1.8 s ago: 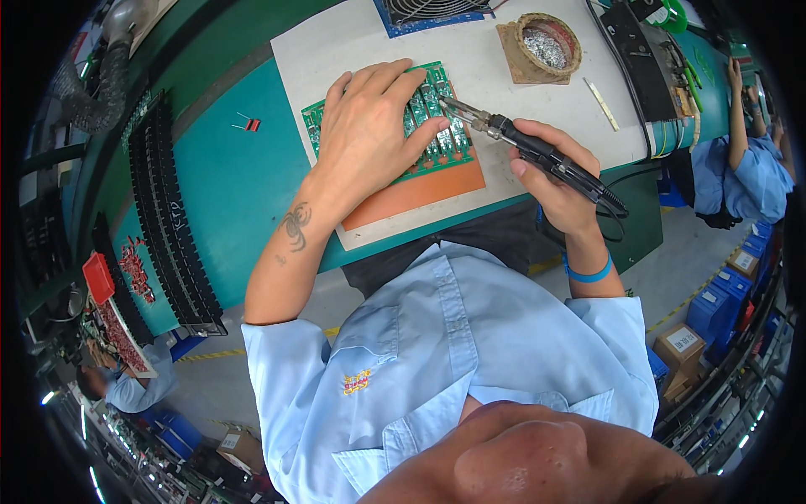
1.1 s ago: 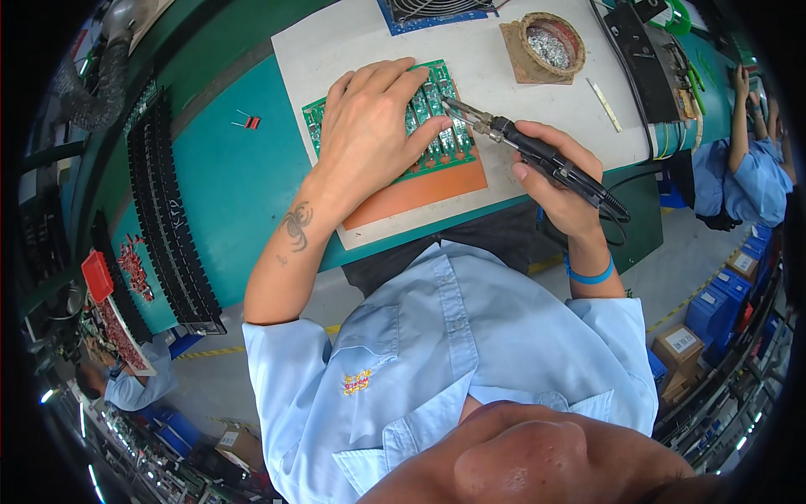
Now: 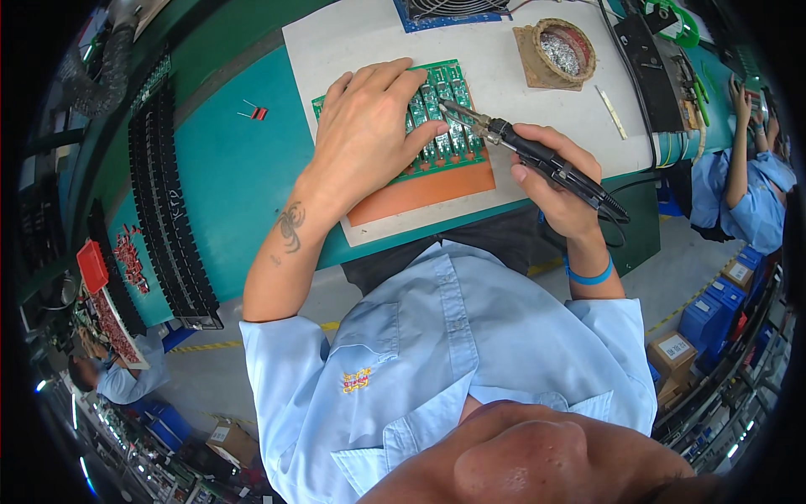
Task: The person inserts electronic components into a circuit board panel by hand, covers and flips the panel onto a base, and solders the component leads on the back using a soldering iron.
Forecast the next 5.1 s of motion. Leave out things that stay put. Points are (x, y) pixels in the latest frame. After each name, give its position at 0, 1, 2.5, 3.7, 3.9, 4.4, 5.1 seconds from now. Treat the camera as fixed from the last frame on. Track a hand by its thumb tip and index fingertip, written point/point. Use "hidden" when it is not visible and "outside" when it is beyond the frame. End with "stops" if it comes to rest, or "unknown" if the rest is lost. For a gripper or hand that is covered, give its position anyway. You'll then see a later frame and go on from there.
black soldering iron: (535, 152) (537, 155) (556, 151) (514, 154) (521, 156) (499, 152) (498, 153)
left hand: (431, 123)/(418, 79) (429, 120)/(416, 74) (416, 123)/(404, 78) (404, 126)/(391, 83) (403, 127)/(390, 84) (389, 126)/(380, 87) (392, 128)/(379, 88)
right hand: (517, 177)/(514, 130) (521, 183)/(523, 131) (546, 171)/(565, 122) (493, 180)/(490, 127) (500, 181)/(501, 129) (484, 179)/(476, 130) (482, 178)/(472, 129)

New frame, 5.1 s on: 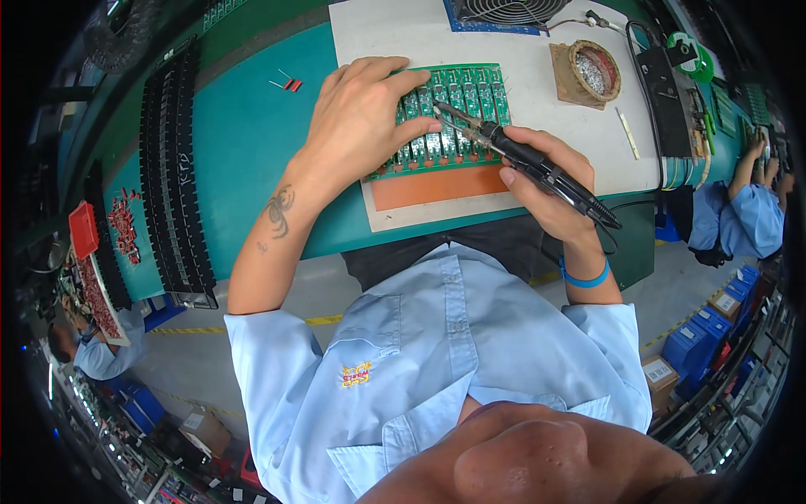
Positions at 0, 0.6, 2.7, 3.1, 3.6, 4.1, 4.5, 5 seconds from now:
black soldering iron: (528, 156) (518, 156) (511, 156) (523, 158) (502, 156) (500, 156) (512, 161) (622, 143)
left hand: (424, 120)/(417, 80) (413, 120)/(406, 79) (414, 122)/(407, 81) (412, 120)/(405, 80) (395, 121)/(390, 81) (393, 120)/(389, 82) unknown
right hand: (508, 178)/(507, 130) (502, 179)/(499, 130) (495, 179)/(492, 134) (503, 183)/(505, 134) (488, 181)/(485, 133) (482, 177)/(478, 133) (492, 183)/(494, 135) (593, 142)/(624, 115)

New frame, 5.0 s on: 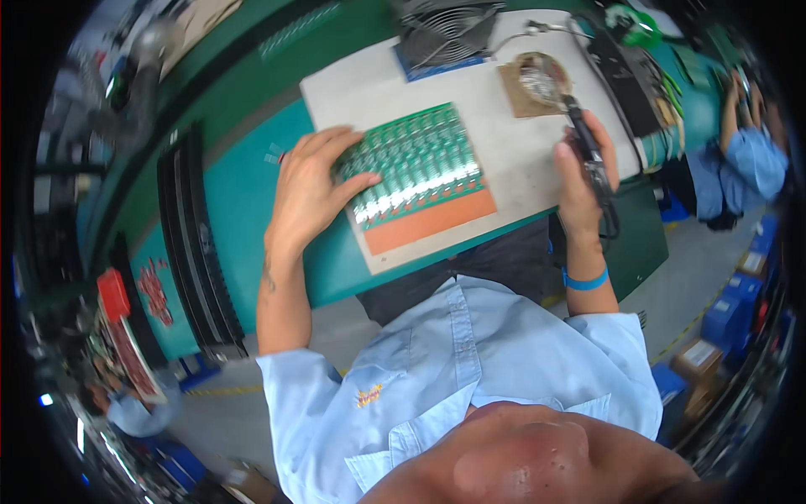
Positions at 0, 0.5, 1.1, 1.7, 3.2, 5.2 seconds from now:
black soldering iron: (586, 141) (560, 153) (552, 149) (556, 153) (565, 151) (460, 187)
green circuit board panel: (300, 30) (319, 15) (301, 17) (226, 97) (191, 234) (191, 234)
left hand: (370, 180)/(355, 141) (311, 63)/(289, 32) (303, 36)/(282, 10) (232, 127)/(192, 97) (372, 153)/(357, 116) (368, 178)/(360, 140)
right hand: (558, 149)/(581, 113) (535, 156)/(554, 120) (527, 157)/(548, 121) (534, 150)/(547, 115) (546, 162)/(554, 130) (453, 210)/(434, 173)

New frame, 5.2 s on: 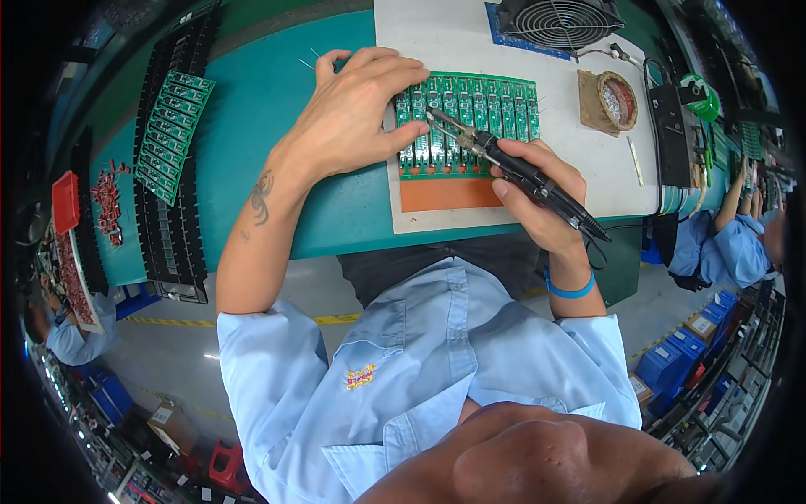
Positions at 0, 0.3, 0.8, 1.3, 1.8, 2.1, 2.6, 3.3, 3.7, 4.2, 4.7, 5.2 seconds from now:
black soldering iron: (518, 168) (518, 168) (513, 166) (508, 165) (507, 166) (515, 170) (632, 162) (612, 176) (612, 171) (601, 203) stops
green circuit board panel: (465, 125) (465, 125) (466, 125) (467, 122) (469, 123) (470, 124) (474, 126) (472, 121) (486, 110) (506, 116) (486, 110) (487, 110)
orange base plate: (458, 194) (458, 194) (459, 194) (458, 193) (459, 194) (461, 194) (472, 192) (410, 189) (404, 150) (482, 185) (459, 178) (461, 178)
left hand: (412, 122)/(418, 78) (412, 121)/(418, 77) (412, 121)/(417, 76) (395, 123)/(403, 78) (398, 123)/(405, 78) (401, 124)/(408, 79) (392, 124)/(400, 77) (513, 229)/(531, 191) (490, 249)/(495, 208) (512, 142)/(533, 104) (497, 131)/(525, 104) unknown

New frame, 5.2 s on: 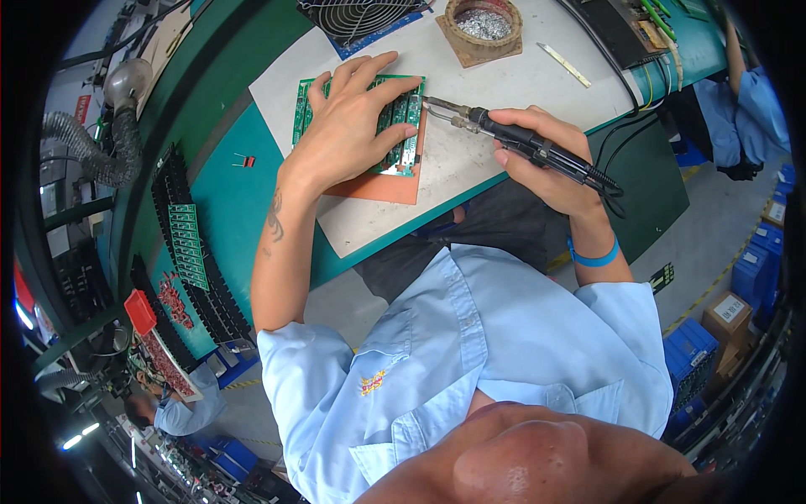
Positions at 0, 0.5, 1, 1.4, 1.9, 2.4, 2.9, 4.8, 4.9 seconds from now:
black soldering iron: (520, 139) (531, 133) (546, 88) (543, 94) (540, 95) (520, 119) (491, 134) (474, 167) (473, 166)
green circuit board panel: (358, 125) (357, 125) (356, 129) (360, 130) (335, 132) (330, 128) (339, 123) stops
orange base plate: (378, 189) (378, 188) (315, 185) (311, 186) (269, 149) (308, 192) (317, 191) stops
right hand: (500, 158)/(491, 118) (509, 149)/(502, 108) (509, 102)/(522, 56) (508, 103)/(519, 59) (506, 105)/(518, 60) (500, 149)/(502, 94) (479, 166)/(472, 115) (476, 194)/(450, 156) (475, 194)/(450, 155)

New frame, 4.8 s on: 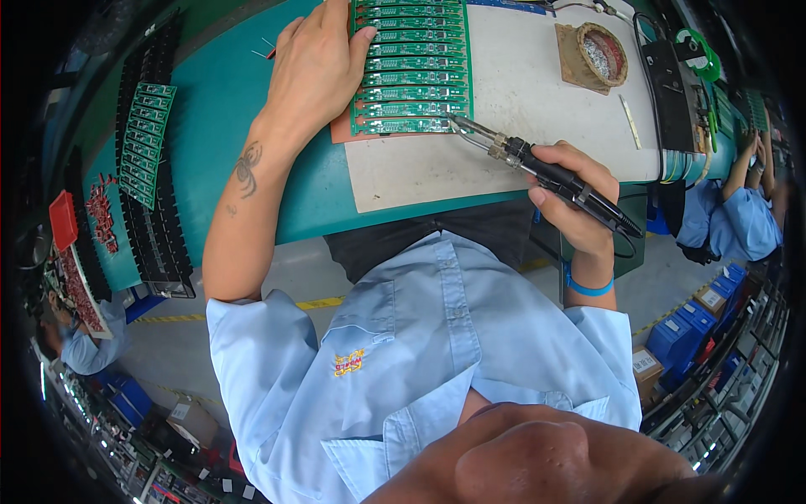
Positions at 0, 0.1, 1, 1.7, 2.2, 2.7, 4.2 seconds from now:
black soldering iron: (547, 171) (546, 171) (545, 161) (624, 138) (549, 146) (543, 146) (634, 138)
left hand: (364, 30)/outside (364, 30)/outside (365, 31)/outside (366, 26)/outside (370, 28)/outside (370, 30)/outside (389, 22)/outside
right hand: (532, 196)/(531, 151) (533, 196)/(533, 151) (526, 183)/(529, 140) (588, 146)/(616, 113) (528, 170)/(532, 124) (524, 170)/(527, 126) (583, 140)/(608, 107)

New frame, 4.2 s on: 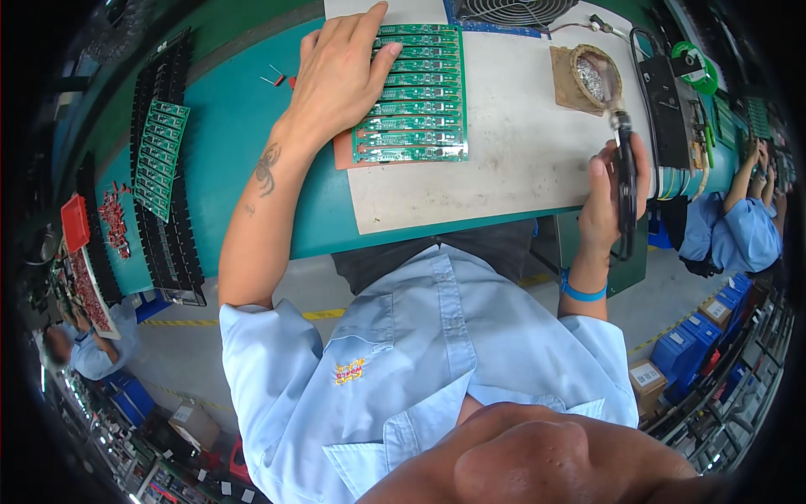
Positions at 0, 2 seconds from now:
black soldering iron: (625, 157) (540, 186)
green circuit board panel: (411, 93) (420, 121)
orange base plate: (343, 151) (345, 174)
left hand: (387, 51)/(373, 11) (401, 78)/(397, 35)
right hand: (575, 162)/(599, 128) (526, 206)/(530, 164)

